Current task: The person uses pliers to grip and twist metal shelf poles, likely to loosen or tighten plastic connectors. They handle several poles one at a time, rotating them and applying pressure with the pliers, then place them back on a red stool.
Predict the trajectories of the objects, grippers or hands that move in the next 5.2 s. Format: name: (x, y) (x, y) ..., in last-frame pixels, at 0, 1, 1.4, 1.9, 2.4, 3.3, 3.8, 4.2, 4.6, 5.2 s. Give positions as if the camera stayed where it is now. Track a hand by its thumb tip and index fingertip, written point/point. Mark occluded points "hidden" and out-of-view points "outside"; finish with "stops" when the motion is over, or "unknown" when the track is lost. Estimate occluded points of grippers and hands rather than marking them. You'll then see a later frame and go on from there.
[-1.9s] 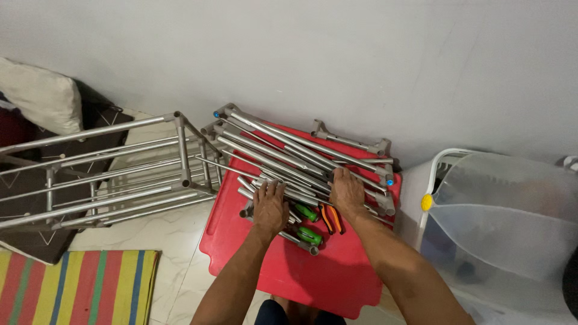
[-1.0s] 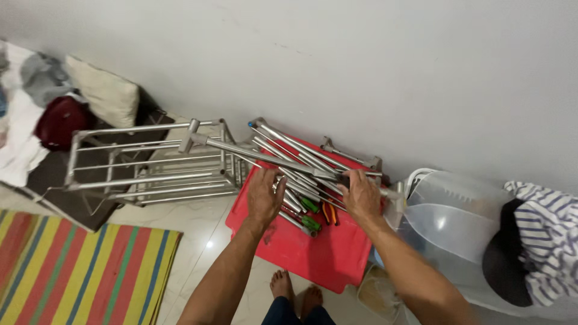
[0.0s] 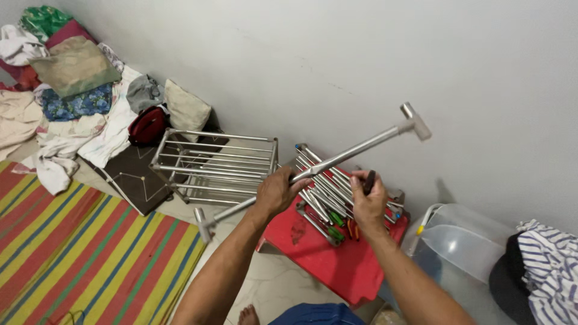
metal pole with grey plastic end connectors: (309, 172) (315, 174) (313, 171) (314, 169) (312, 162) (306, 149) (299, 143) (289, 146) stops
red-handled pliers: (368, 187) (340, 190) (344, 185) (341, 178) (344, 172) (339, 166) (318, 165) (319, 160) (319, 161) (312, 165)
left hand: (310, 183)/(295, 182) (317, 175)/(315, 183) (313, 176)/(316, 172) (317, 177)/(319, 166) (318, 168)/(315, 163) (312, 152)/(310, 151) (307, 140)/(306, 147) (306, 149)/(304, 153) (292, 143)/(296, 146) (293, 149)/(291, 145)
right hand: (352, 177)/(354, 174) (327, 172)/(328, 170) (328, 164)/(330, 160) (325, 162)/(328, 150) (329, 157)/(326, 138) (329, 169)/(329, 139) (314, 170)/(325, 144) (326, 172)/(323, 166) (324, 187)/(310, 164) (315, 192)/(299, 166)

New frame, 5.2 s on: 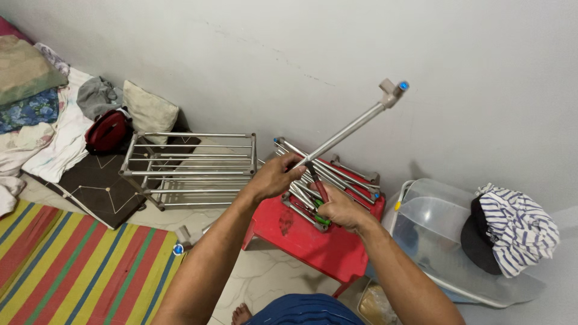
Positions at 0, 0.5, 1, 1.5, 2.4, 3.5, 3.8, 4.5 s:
red-handled pliers: (320, 187) (319, 189) (319, 190) (323, 188) (333, 178) (328, 189) stops
left hand: (304, 168)/(302, 166) (305, 173)/(304, 169) (307, 173)/(309, 165) (299, 172)/(302, 177) (305, 163)/(305, 179) (300, 165)/(291, 170) (304, 167)/(297, 169) (305, 169)/(297, 176)
right hand: (321, 213)/(307, 187) (320, 215)/(305, 195) (321, 218)/(308, 202) (322, 213)/(305, 189) (320, 175)/(315, 174) (320, 218)/(309, 185) (321, 214)/(311, 184) (324, 215)/(313, 189)

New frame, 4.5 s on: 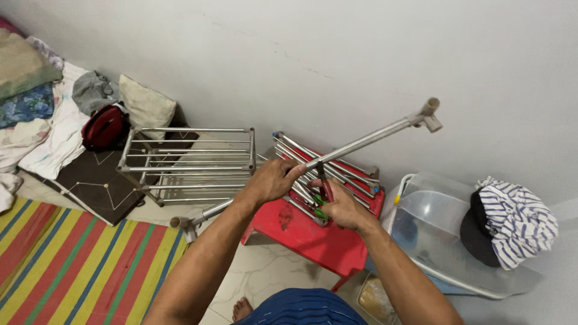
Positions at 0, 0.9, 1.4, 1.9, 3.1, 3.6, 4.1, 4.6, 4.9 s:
metal pole with grey plastic end connectors: (303, 168) (293, 170) (290, 172) (290, 173) (296, 168) (294, 171) (292, 175) (292, 172) (289, 177)
right hand: (325, 211)/(314, 186) (321, 214)/(311, 193) (322, 217)/(311, 201) (319, 217)/(305, 201) (323, 220)/(308, 183) (324, 223)/(309, 193) (325, 221)/(309, 192) (321, 223)/(309, 194) (324, 224)/(306, 196)

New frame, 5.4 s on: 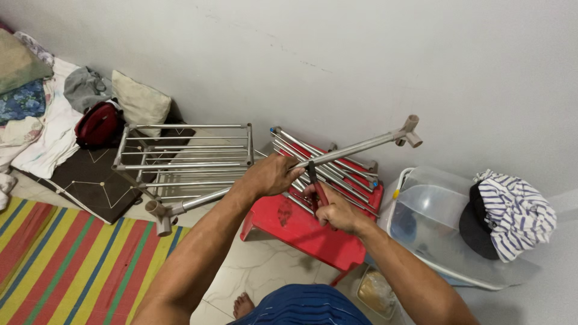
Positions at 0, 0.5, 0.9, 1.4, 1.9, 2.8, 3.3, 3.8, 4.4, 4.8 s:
metal pole with grey plastic end connectors: (288, 171) (295, 167) (291, 168) (297, 164) (298, 161) (293, 165) (292, 161) (295, 166) stops
red-handled pliers: (317, 187) (317, 186) (320, 185) (324, 187) (325, 186) (331, 183) (332, 178) (327, 182) stops
left hand: (304, 170)/(290, 175) (305, 168)/(297, 168) (302, 169)/(297, 165) (303, 171)/(303, 157) (308, 162)/(301, 159) (288, 170)/(295, 151) (289, 172)/(284, 167) (298, 172)/(291, 169) (299, 175)/(296, 164) (299, 176)/(297, 165)
right hand: (320, 218)/(306, 194) (322, 216)/(305, 187) (324, 218)/(306, 186) (327, 222)/(310, 185) (326, 221)/(310, 186) (332, 211)/(314, 178) (335, 211)/(318, 179) (325, 211)/(310, 182) (327, 214)/(313, 194) (327, 216)/(314, 192)

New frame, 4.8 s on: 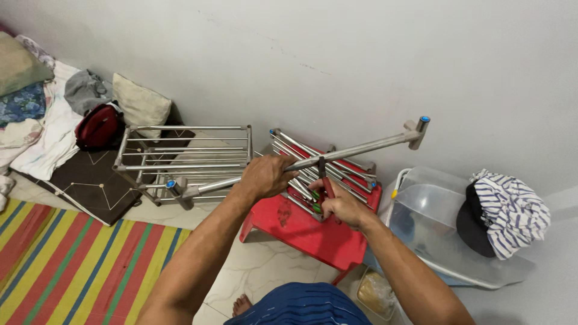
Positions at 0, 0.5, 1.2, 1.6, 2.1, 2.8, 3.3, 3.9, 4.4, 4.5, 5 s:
metal pole with grey plastic end connectors: (295, 165) (296, 165) (302, 163) (295, 153) (299, 161) (298, 165) (298, 168) (297, 166) (303, 163) stops
left hand: (297, 174)/(295, 163) (295, 174)/(294, 163) (299, 173)/(299, 158) (295, 160)/(285, 159) (304, 168)/(298, 158) (312, 163)/(308, 161) (317, 166)/(308, 167) (316, 167)/(306, 168) (316, 167)/(308, 158) (313, 167)/(303, 158) (312, 164)/(308, 160)
right hand: (325, 213)/(311, 189) (326, 213)/(311, 188) (328, 212)/(309, 185) (332, 216)/(317, 186) (331, 210)/(315, 177) (329, 212)/(316, 178) (330, 218)/(317, 184) (325, 217)/(313, 191) (327, 208)/(313, 183) stops

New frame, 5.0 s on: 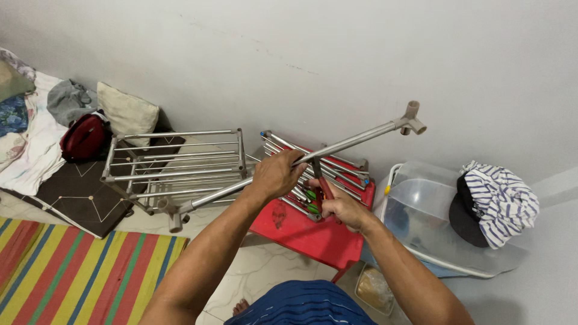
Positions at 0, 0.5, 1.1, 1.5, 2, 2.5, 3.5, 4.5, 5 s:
metal pole with grey plastic end connectors: (293, 163) (289, 168) (285, 172) (285, 172) (287, 176) (290, 171) (283, 169) (290, 160) (294, 159)
left hand: (306, 165)/(301, 161) (307, 168)/(304, 161) (306, 171)/(302, 163) (307, 171)/(302, 164) (305, 180)/(299, 177) (306, 175)/(301, 167) (304, 169)/(300, 161) (298, 157)/(299, 153) (297, 155)/(305, 159)
right hand: (323, 212)/(309, 182) (321, 213)/(306, 187) (323, 219)/(310, 200) (322, 217)/(309, 200) (322, 219)/(306, 200) (319, 215)/(304, 194) (322, 218)/(309, 200) (326, 208)/(314, 195) (330, 209)/(312, 186)

